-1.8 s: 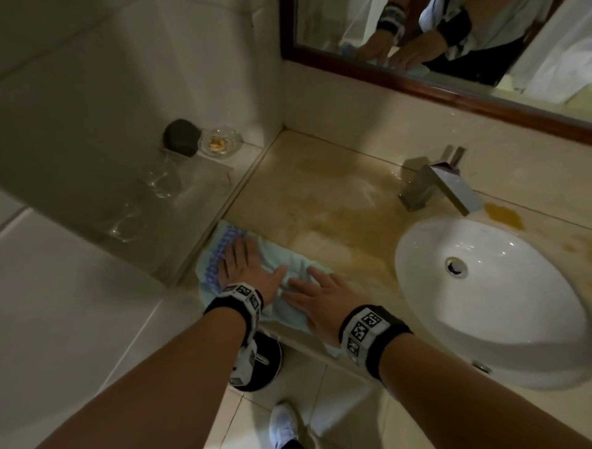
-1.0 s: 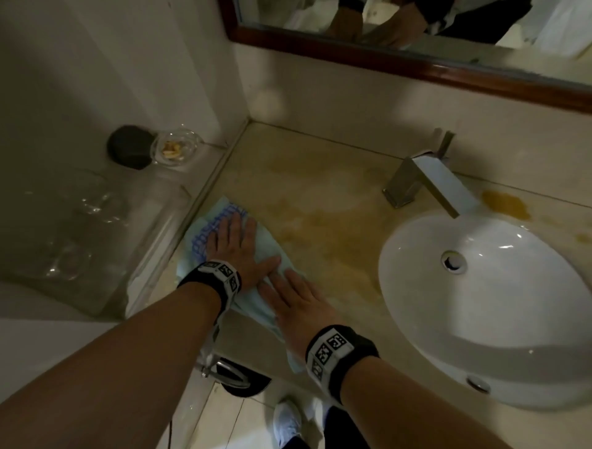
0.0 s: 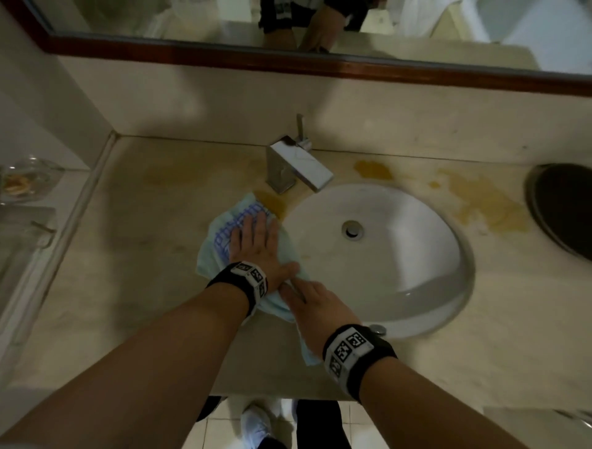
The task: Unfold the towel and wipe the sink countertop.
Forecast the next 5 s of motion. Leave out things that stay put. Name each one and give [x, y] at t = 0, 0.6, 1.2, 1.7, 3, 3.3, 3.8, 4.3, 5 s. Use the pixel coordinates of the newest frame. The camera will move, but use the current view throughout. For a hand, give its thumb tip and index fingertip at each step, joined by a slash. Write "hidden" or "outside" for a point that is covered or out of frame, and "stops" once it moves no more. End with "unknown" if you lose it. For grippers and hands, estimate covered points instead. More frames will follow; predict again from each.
light blue-green towel: [254, 261] [300, 324] [280, 305] [154, 329] [148, 259] [147, 227] [165, 189] [219, 194] [254, 244]
left hand: [299, 262]/[272, 219] [322, 317]/[318, 306] [254, 313]/[251, 299] [91, 283]/[88, 325] [179, 249]/[107, 248] [172, 223]/[116, 204] [180, 187]/[164, 150] [231, 194]/[237, 154] [266, 238]/[268, 194]
right hand: [297, 326]/[282, 282] [336, 360]/[321, 335] [287, 289]/[264, 279] [185, 288]/[184, 290] [190, 305]/[179, 267] [175, 269]/[161, 239] [157, 221]/[155, 204] [205, 225]/[202, 198] [244, 283]/[244, 260]

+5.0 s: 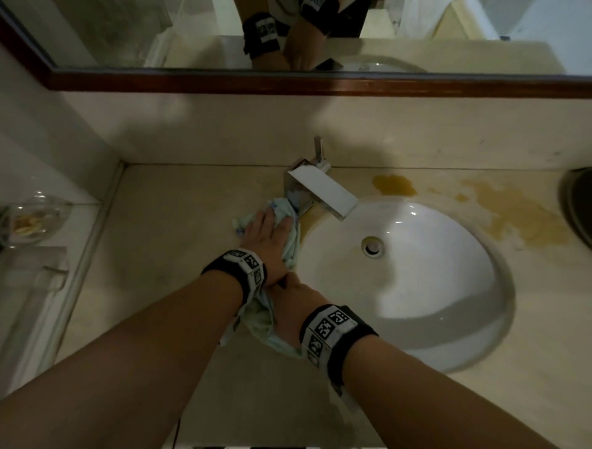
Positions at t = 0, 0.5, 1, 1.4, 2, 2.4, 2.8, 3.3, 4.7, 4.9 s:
light blue-green towel: [275, 273] [305, 353] [382, 348] [260, 341] [152, 316] [166, 251] [186, 199] [183, 192] [301, 331] [271, 363]
left hand: [287, 265]/[286, 217] [318, 313]/[321, 297] [377, 330]/[345, 317] [219, 322]/[205, 324] [180, 321]/[119, 305] [186, 249]/[140, 220] [203, 200]/[170, 169] [203, 192]/[145, 168] [304, 331]/[280, 285] [268, 371]/[242, 325]
right hand: [269, 318]/[266, 291] [311, 388]/[304, 358] [421, 340]/[389, 337] [309, 308]/[287, 301] [191, 336]/[172, 311] [187, 271]/[177, 240] [199, 216]/[200, 189] [201, 208]/[206, 182] [304, 371]/[307, 350] [278, 408]/[278, 381]

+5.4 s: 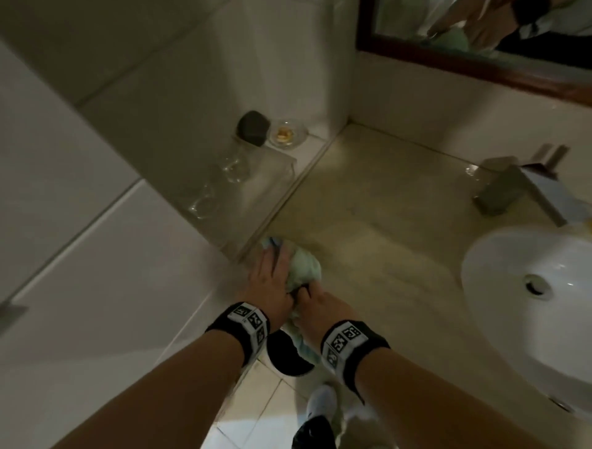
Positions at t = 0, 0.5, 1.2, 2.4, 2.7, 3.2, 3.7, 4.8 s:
light blue-green towel: [298, 282] [330, 289] outside outside outside outside outside outside
left hand: [292, 293]/[285, 245] [333, 315]/[325, 255] outside outside outside outside outside outside
right hand: [296, 318]/[300, 298] [343, 332]/[344, 304] outside outside outside outside outside outside

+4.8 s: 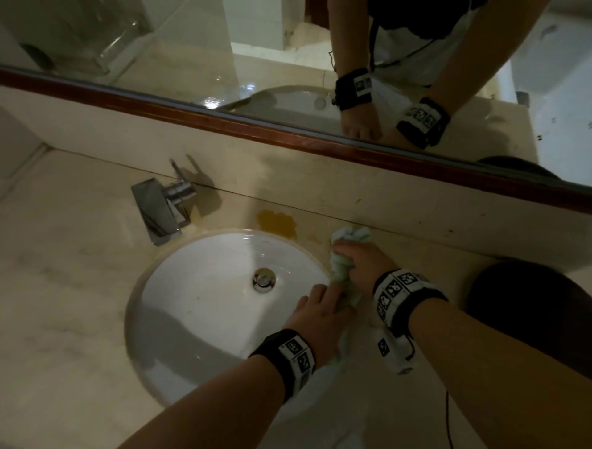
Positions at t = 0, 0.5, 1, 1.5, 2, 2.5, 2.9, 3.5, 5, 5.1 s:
light blue-green towel: [344, 273] [313, 347] [348, 365] [346, 381] [379, 366] [372, 291] [368, 256] [333, 242] [27, 404] [12, 388]
round dark tray: [535, 310] [535, 310] [538, 335] [502, 335] [486, 320] stops
left hand: [333, 344]/[348, 314] [286, 350]/[295, 344] [354, 330]/[359, 326] [349, 341]/[351, 334] [379, 342]/[387, 321] [365, 315]/[359, 261] [379, 311]/[388, 273] [325, 284]/[343, 245] outside/[1, 335] outside
right hand: [351, 268]/[334, 248] [323, 296]/[309, 274] [473, 393]/[490, 365] [434, 399]/[444, 361] [415, 325]/[392, 329] [398, 261]/[390, 266] [363, 256]/[379, 235] [335, 236]/[332, 221] [44, 418]/[76, 419] [34, 389]/[50, 405]

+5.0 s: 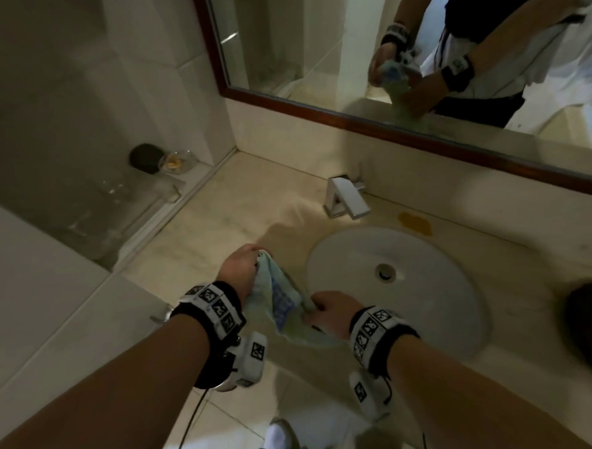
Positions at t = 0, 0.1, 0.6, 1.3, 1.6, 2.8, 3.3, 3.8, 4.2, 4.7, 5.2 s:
light blue-green towel: [285, 304] [273, 292] [277, 264] [329, 247] [337, 247] [373, 245] [362, 285] [425, 293] [500, 256] [481, 242] [452, 240]
left hand: [258, 254]/[269, 256] [237, 239]/[246, 241] [318, 280]/[287, 250] [323, 256]/[335, 224] [334, 259]/[342, 224] [361, 238]/[375, 212] [349, 266]/[348, 258] [418, 313]/[406, 304] [497, 264]/[481, 251] [460, 263]/[472, 261] [386, 233]/[398, 237]
right hand: [299, 314]/[314, 321] [292, 294]/[305, 306] [308, 291]/[318, 292] [345, 257]/[347, 260] [351, 250]/[352, 252] [380, 249]/[378, 245] [381, 276]/[377, 273] [456, 278]/[446, 277] [545, 226]/[542, 230] [464, 241]/[487, 230] [449, 241]/[446, 220]

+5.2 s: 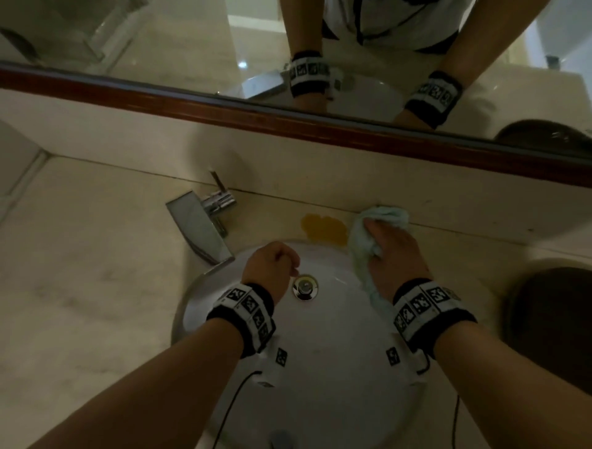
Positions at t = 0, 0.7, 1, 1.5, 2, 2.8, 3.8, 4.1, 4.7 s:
light blue-green towel: [372, 248] [331, 273] [285, 200] [294, 233] [293, 258] [274, 206] [361, 232] [384, 247] [435, 380]
left hand: [281, 259]/[298, 265] [236, 266]/[251, 270] [233, 267]/[239, 258] [288, 273]/[264, 212] [284, 265]/[255, 228] [297, 240]/[274, 199] [350, 265]/[351, 222] [375, 263]/[386, 225] [417, 373]/[450, 350]
right hand: [369, 251]/[362, 220] [350, 256]/[315, 257] [298, 220]/[276, 203] [291, 235]/[270, 227] [304, 240]/[288, 236] [296, 229]/[263, 194] [377, 256]/[360, 213] [383, 269]/[379, 221] [420, 385]/[435, 349]

